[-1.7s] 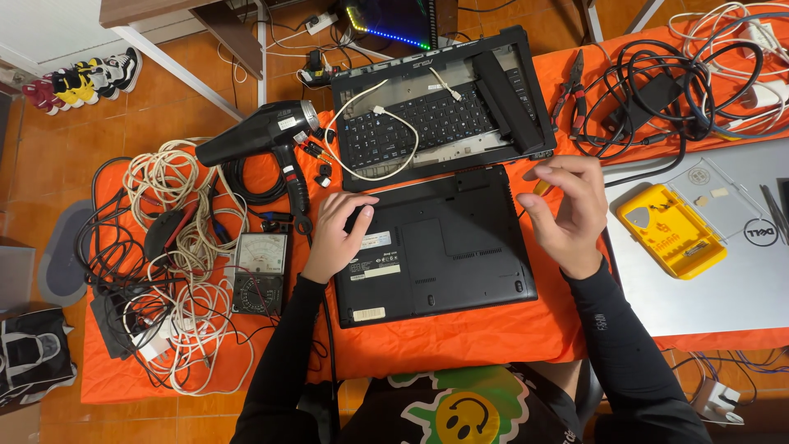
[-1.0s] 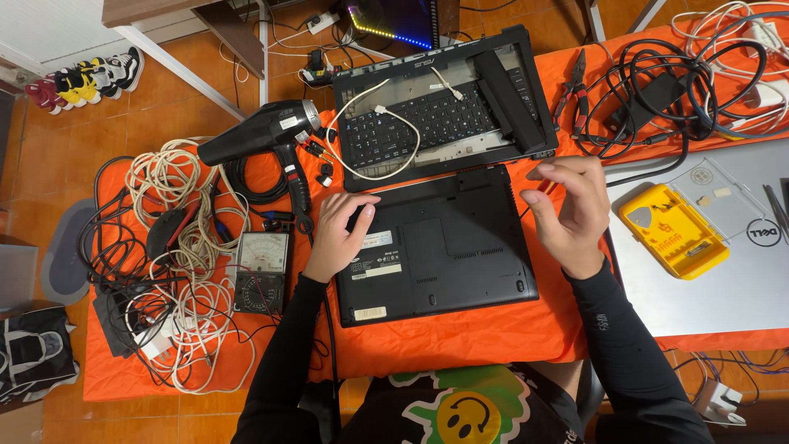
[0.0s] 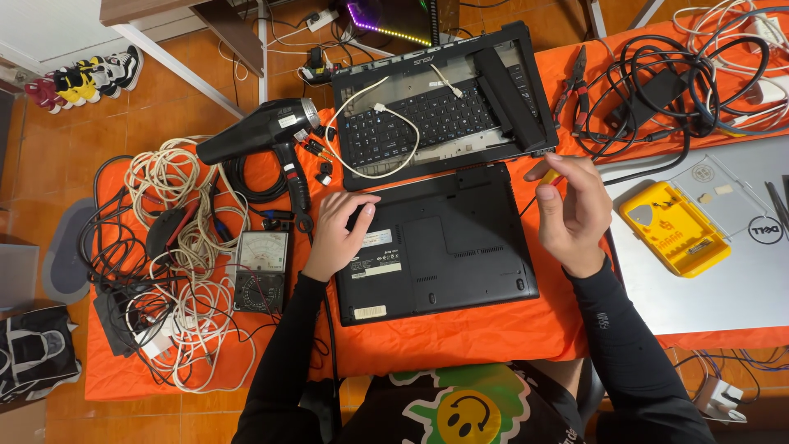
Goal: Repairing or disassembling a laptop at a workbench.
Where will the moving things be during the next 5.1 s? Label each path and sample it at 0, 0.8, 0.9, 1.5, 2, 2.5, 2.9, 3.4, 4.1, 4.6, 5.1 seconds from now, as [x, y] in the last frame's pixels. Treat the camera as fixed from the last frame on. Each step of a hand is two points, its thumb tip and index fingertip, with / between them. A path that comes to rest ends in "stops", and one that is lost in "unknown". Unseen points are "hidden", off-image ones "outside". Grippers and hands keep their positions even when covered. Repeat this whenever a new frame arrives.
right hand: [537, 185]/[549, 157] [541, 186]/[552, 157] [545, 185]/[553, 155] [541, 186]/[548, 164] [535, 189]/[545, 172] [527, 190]/[543, 176] [521, 193]/[538, 171] [535, 187]/[541, 165] [532, 188]/[539, 166] [519, 195]/[537, 173] [522, 194]/[537, 170]

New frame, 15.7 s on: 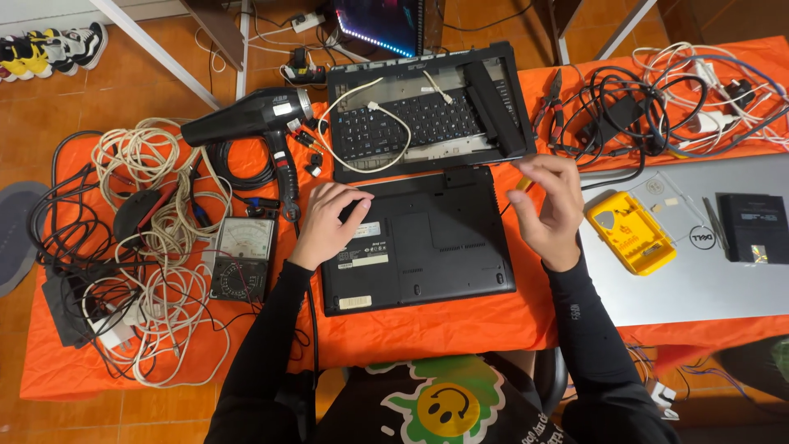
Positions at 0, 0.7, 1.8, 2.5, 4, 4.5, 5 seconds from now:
yellow and red screwdriver: [520, 186] [530, 174] [542, 179] [630, 167] outside [618, 164] [552, 157]
left hand: [368, 205]/[369, 199] [370, 203]/[371, 199] [371, 206]/[373, 201] [372, 206]/[373, 201] [379, 204]/[383, 199] [382, 209]/[383, 207] [392, 203]/[384, 201]
right hand: [513, 187]/[526, 163] [522, 176]/[533, 145] [534, 181]/[545, 152] [651, 164]/[690, 136] outside [659, 153]/[686, 138] [564, 155]/[593, 130]

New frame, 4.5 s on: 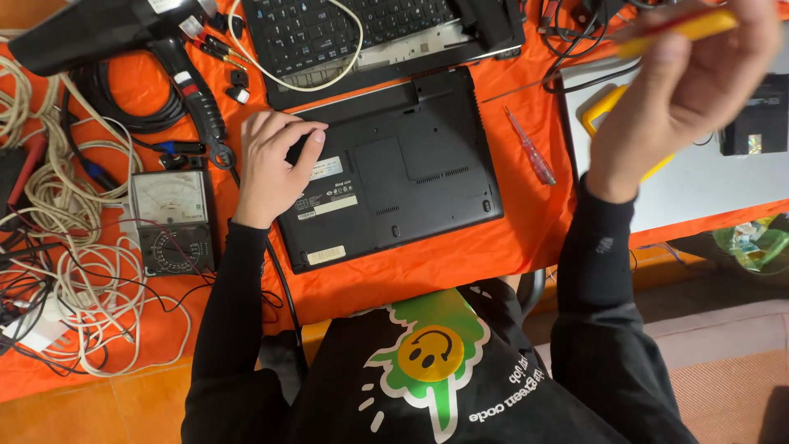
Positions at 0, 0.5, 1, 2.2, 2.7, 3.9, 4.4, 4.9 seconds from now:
yellow and red screwdriver: [626, 49] [541, 45] [517, 61] [474, 115] [471, 112] [483, 110] [479, 112] [479, 118]
left hand: [320, 134]/[322, 130] [333, 124]/[321, 122] [330, 123]/[321, 119] [281, 124]/[293, 117] [261, 120]/[275, 107] [231, 119]/[249, 105] [240, 121]/[241, 103] [246, 122]/[249, 103]
right hand: [687, 29]/[728, 2] [558, 41]/outside [527, 75]/[569, 30] [471, 113]/[469, 95] [466, 122]/[476, 94] [476, 118]/[483, 93] [483, 117]/[484, 92] [473, 124]/[490, 106]

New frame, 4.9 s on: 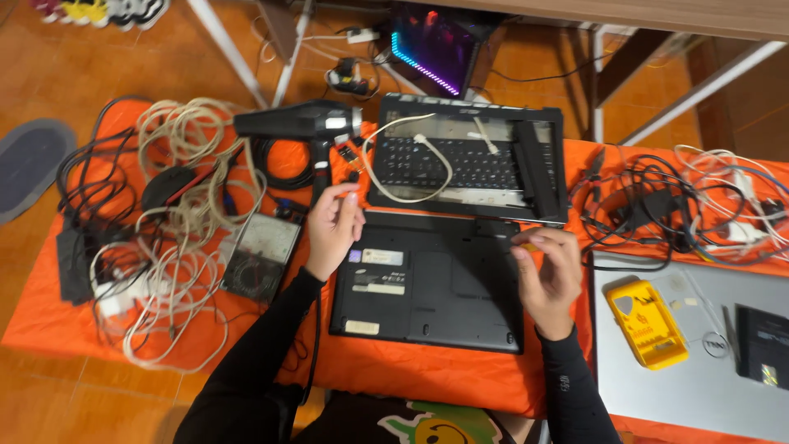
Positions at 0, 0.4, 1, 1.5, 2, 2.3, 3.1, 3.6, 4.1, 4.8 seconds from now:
left hand: [353, 199]/[360, 189] [351, 197]/[365, 194] [351, 201]/[380, 214] [350, 201]/[376, 217] [351, 198]/[376, 213] [349, 197]/[374, 213] [345, 197]/[371, 215] [336, 196]/[371, 219] [333, 196]/[370, 219] [342, 201]/[366, 217]
right hand: [515, 250]/[530, 238] [526, 250]/[539, 231] [529, 249]/[547, 239] [521, 247]/[544, 236] [526, 247]/[544, 228] [523, 245]/[542, 235] [528, 243]/[544, 223] [525, 245]/[541, 228] stops

